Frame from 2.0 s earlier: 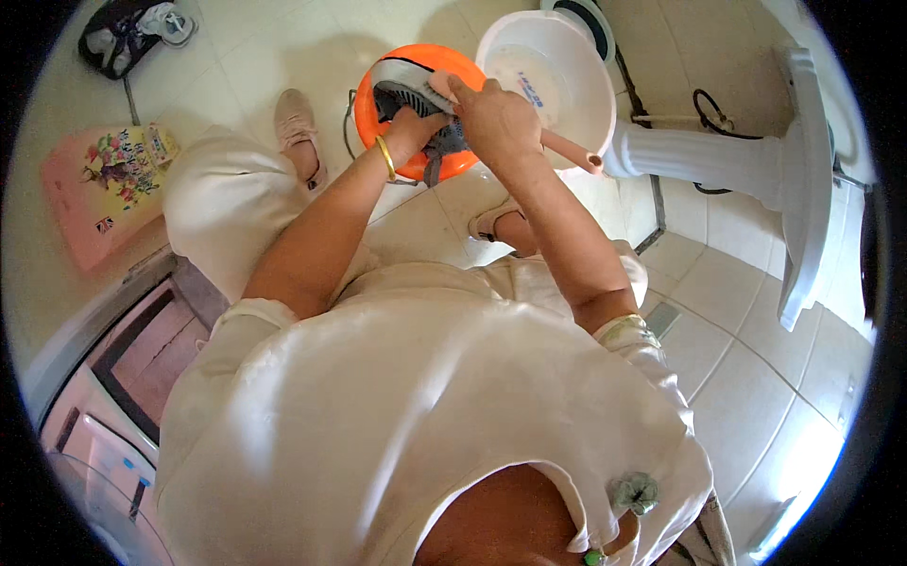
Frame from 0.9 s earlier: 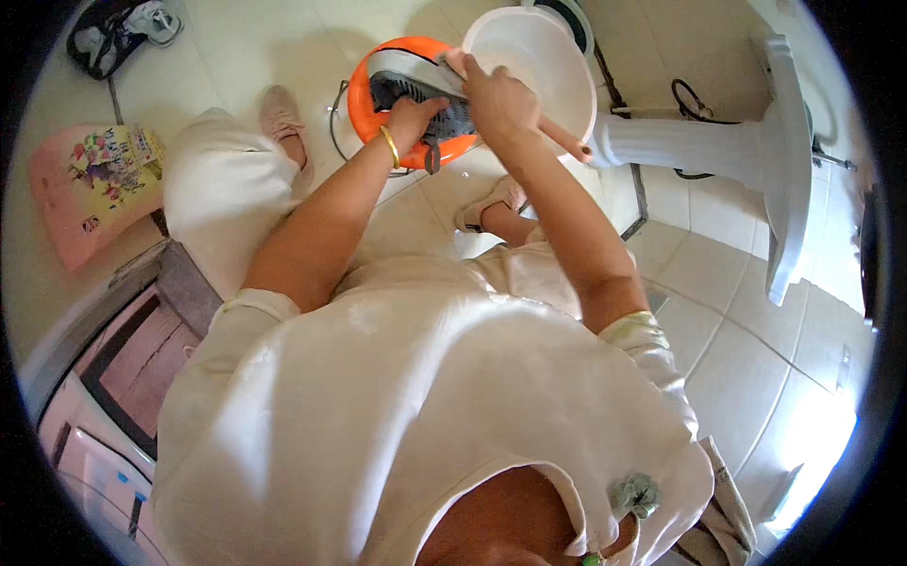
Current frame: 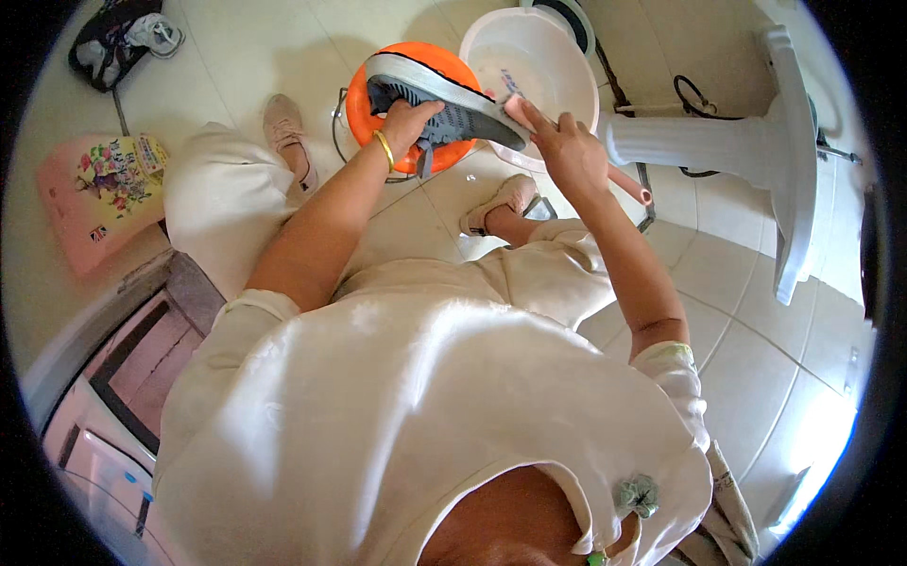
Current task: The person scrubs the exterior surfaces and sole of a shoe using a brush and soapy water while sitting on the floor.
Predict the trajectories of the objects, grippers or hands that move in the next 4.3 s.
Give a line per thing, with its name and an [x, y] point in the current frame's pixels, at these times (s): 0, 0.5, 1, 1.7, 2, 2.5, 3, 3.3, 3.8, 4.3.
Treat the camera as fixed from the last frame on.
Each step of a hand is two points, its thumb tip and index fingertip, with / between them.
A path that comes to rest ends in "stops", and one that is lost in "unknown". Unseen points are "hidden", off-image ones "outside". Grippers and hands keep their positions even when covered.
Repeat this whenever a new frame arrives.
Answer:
gray sneaker with white sole: [444, 103] [439, 97] [420, 121] [401, 135] [399, 134] [404, 140] [412, 135] [412, 135] [407, 133] [404, 133]
pink scrub brush: [574, 150] [528, 112] [470, 185] [454, 116] [445, 143] [474, 102] [469, 139] [481, 125] [475, 154] [465, 190]
left hand: [442, 99]/[442, 103] [404, 69]/[413, 64] [460, 57]/[458, 55] [441, 88]/[436, 88] [439, 85]/[432, 87] [451, 81]/[433, 81] [441, 48]/[448, 70] [436, 42]/[443, 68] [426, 36]/[429, 66] [427, 36]/[421, 63]
right hand: [536, 132]/[520, 101] [485, 96]/[477, 65] [475, 132]/[457, 139] [457, 121]/[472, 104] [454, 134]/[464, 118] [469, 103]/[481, 82] [456, 126]/[471, 93] [468, 114]/[482, 82] [460, 132]/[469, 99] [450, 158]/[455, 123]

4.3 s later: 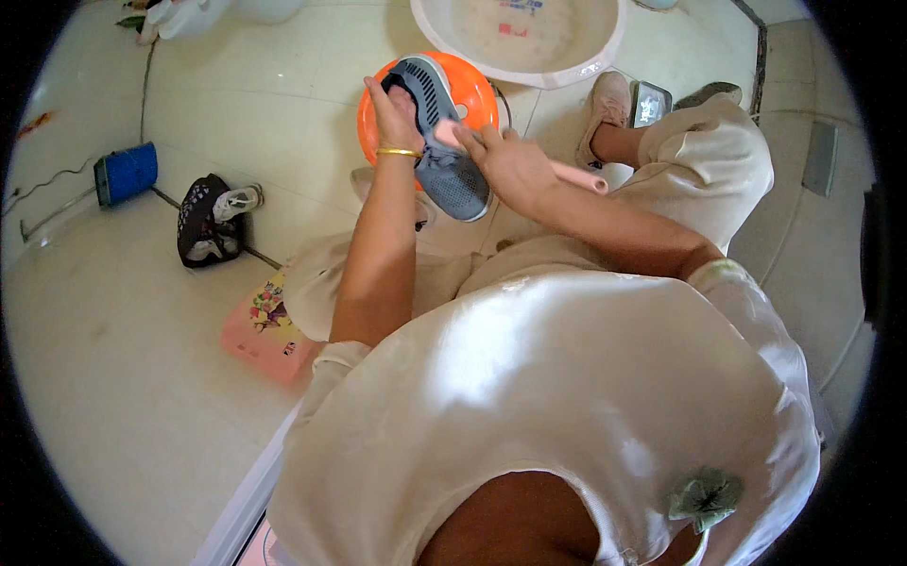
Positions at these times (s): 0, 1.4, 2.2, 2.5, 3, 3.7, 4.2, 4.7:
gray sneaker with white sole: [439, 144] [434, 138] [417, 146] [415, 144] [422, 141] [454, 132] stops
pink scrub brush: [519, 160] [629, 19] [662, 116] [658, 116] [725, 119] [511, 137] [527, 153] [511, 122]
left hand: [363, 75]/[403, 76] [382, 66]/[408, 69] [369, 78]/[398, 82] [367, 79]/[397, 81] [372, 77]/[396, 76] [397, 62]/[419, 61] [389, 65]/[415, 66] [382, 63]/[413, 66]
right hand: [483, 142]/[457, 112] [620, 28]/[619, 17] [654, 113]/[663, 113] [651, 110]/[657, 112] [730, 100]/[716, 105] [478, 125]/[474, 90] [492, 137]/[473, 105] [481, 121]/[465, 90]

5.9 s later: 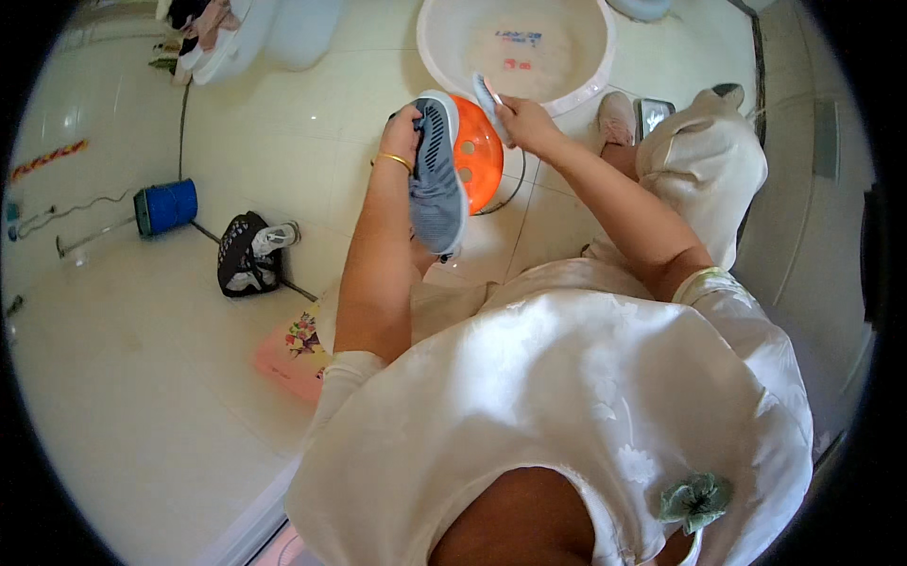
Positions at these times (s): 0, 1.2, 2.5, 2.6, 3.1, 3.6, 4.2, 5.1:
gray sneaker with white sole: [437, 175] [407, 167] [401, 169] [404, 169] [402, 169] [405, 167] [400, 162] [406, 142]
pink scrub brush: [502, 116] [522, 172] [494, 115] [493, 116] [513, 154] [527, 182] [508, 126] [508, 167]
left hand: [418, 110]/[426, 109] [438, 117]/[441, 122] [402, 113]/[428, 112] [403, 113]/[434, 111] [395, 119]/[430, 113] [398, 116]/[439, 107] [416, 105]/[438, 109] [460, 158]/[452, 146]
right hand: [492, 105]/[492, 92] [482, 150]/[476, 120] [463, 117]/[452, 88] [465, 115]/[455, 88] [478, 146]/[466, 115] [497, 166]/[478, 132] [470, 124]/[463, 96] [503, 164]/[491, 147]

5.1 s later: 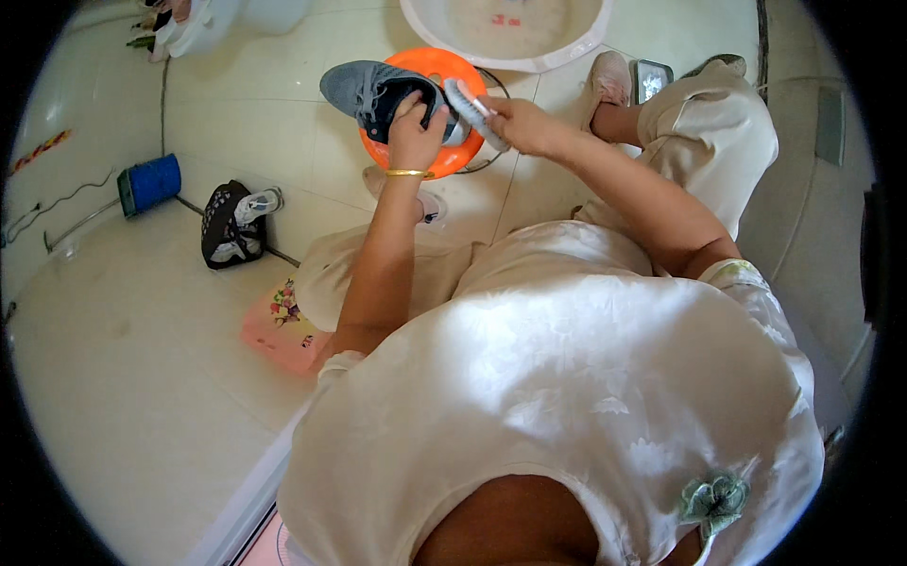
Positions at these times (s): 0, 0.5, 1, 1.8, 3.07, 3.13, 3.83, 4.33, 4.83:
gray sneaker with white sole: [385, 99] [391, 102] [387, 99] [385, 100] [395, 102] [393, 103] [382, 117] [384, 126] [389, 127]
pink scrub brush: [495, 122] [500, 141] [515, 144] [501, 132] [493, 118] [506, 130] [476, 103] [456, 95] [444, 81]
left hand: [443, 114]/[434, 102] [444, 123]/[444, 113] [445, 128]/[446, 111] [448, 133]/[446, 117] [444, 133]/[443, 122] [442, 137]/[441, 127] [440, 152]/[437, 143] stops
right hand: [489, 119]/[476, 102] [473, 123]/[459, 91] [474, 133]/[459, 102] [470, 135]/[448, 102] [468, 111]/[463, 89] [482, 128]/[477, 105] [445, 108]/[417, 83] [414, 98]/[408, 81] [401, 92]/[396, 77]

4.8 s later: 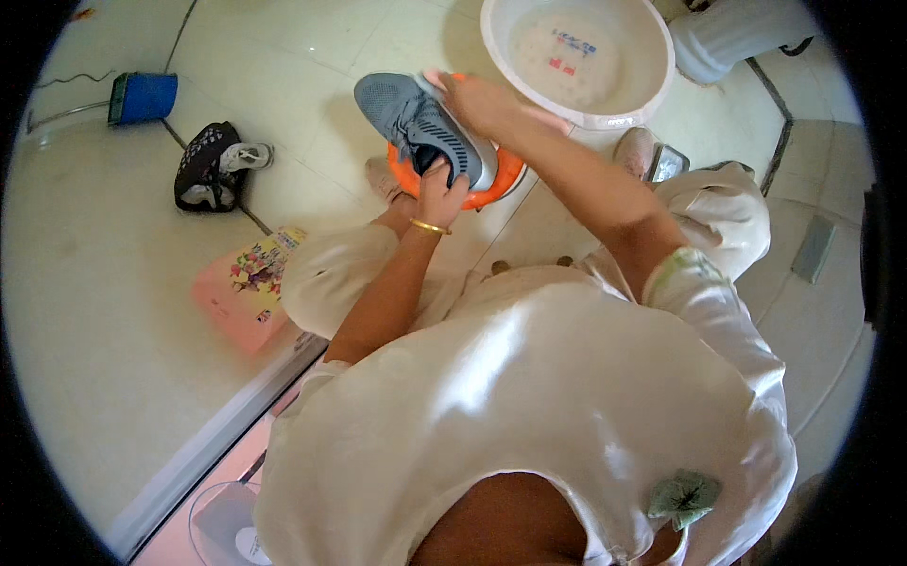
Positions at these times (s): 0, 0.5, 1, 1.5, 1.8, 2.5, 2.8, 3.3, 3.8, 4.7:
gray sneaker with white sole: [422, 127] [424, 119] [432, 116] [431, 116] [427, 119] [464, 125] [462, 135] [474, 131] stops
pink scrub brush: [495, 103] [545, 170] [522, 138] [523, 135] [527, 166] [538, 150] [528, 162] [560, 157] [551, 115] [538, 108]
left hand: [459, 174]/[461, 164] [470, 140]/[466, 130] [481, 131]/[475, 125] [476, 137]/[473, 125] [472, 140]/[472, 130] [444, 179]/[454, 151] [449, 167]/[457, 160] [476, 144]/[474, 134] [482, 141]/[481, 133] [484, 141]/[481, 135]
right hand: [450, 99]/[448, 81] [537, 171]/[540, 140] [513, 144]/[516, 120] [513, 134]/[509, 108] [520, 163]/[519, 132] [531, 154]/[535, 116] [523, 165]/[519, 129] [522, 142]/[510, 106] [516, 105]/[494, 70] [508, 101]/[480, 70]

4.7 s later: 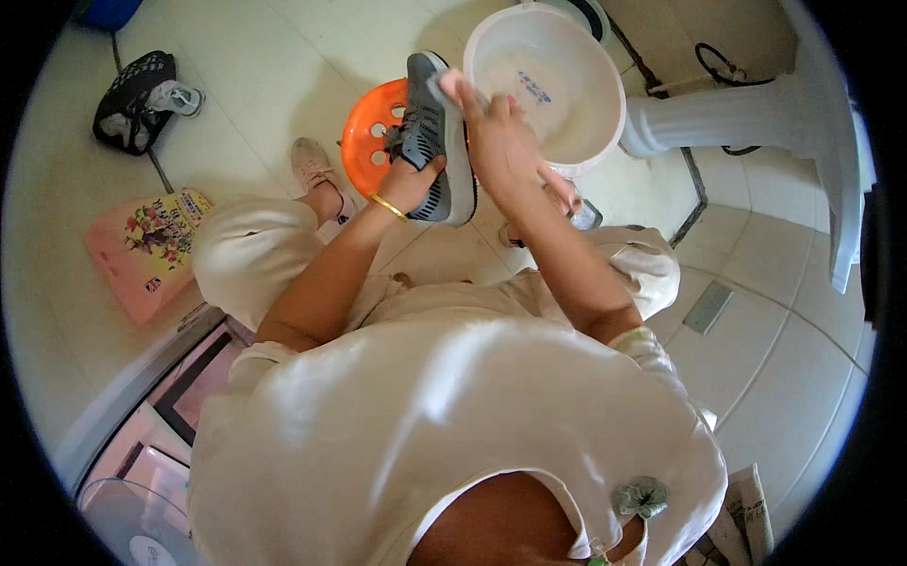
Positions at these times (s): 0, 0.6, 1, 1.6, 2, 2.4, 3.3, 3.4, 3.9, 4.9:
pink scrub brush: [509, 140] [515, 101] [514, 86] [520, 100] [513, 92] [515, 103] [518, 122] [521, 103] [514, 127] [522, 181]
left hand: [441, 155]/[436, 148] [448, 155]/[440, 146] [450, 155]/[441, 142] [448, 154]/[442, 144] [449, 152]/[442, 143] [450, 151]/[442, 140] [450, 149]/[445, 137] [452, 148]/[446, 138] [450, 148]/[444, 139] [446, 135]/[438, 129]
right hand: [483, 125]/[471, 89] [484, 88]/[469, 58] [475, 73]/[468, 46] [482, 84]/[472, 56] [478, 83]/[468, 56] [476, 88]/[467, 55] [484, 104]/[472, 73] [489, 84]/[479, 54] [478, 108]/[483, 72] [496, 161]/[490, 123]

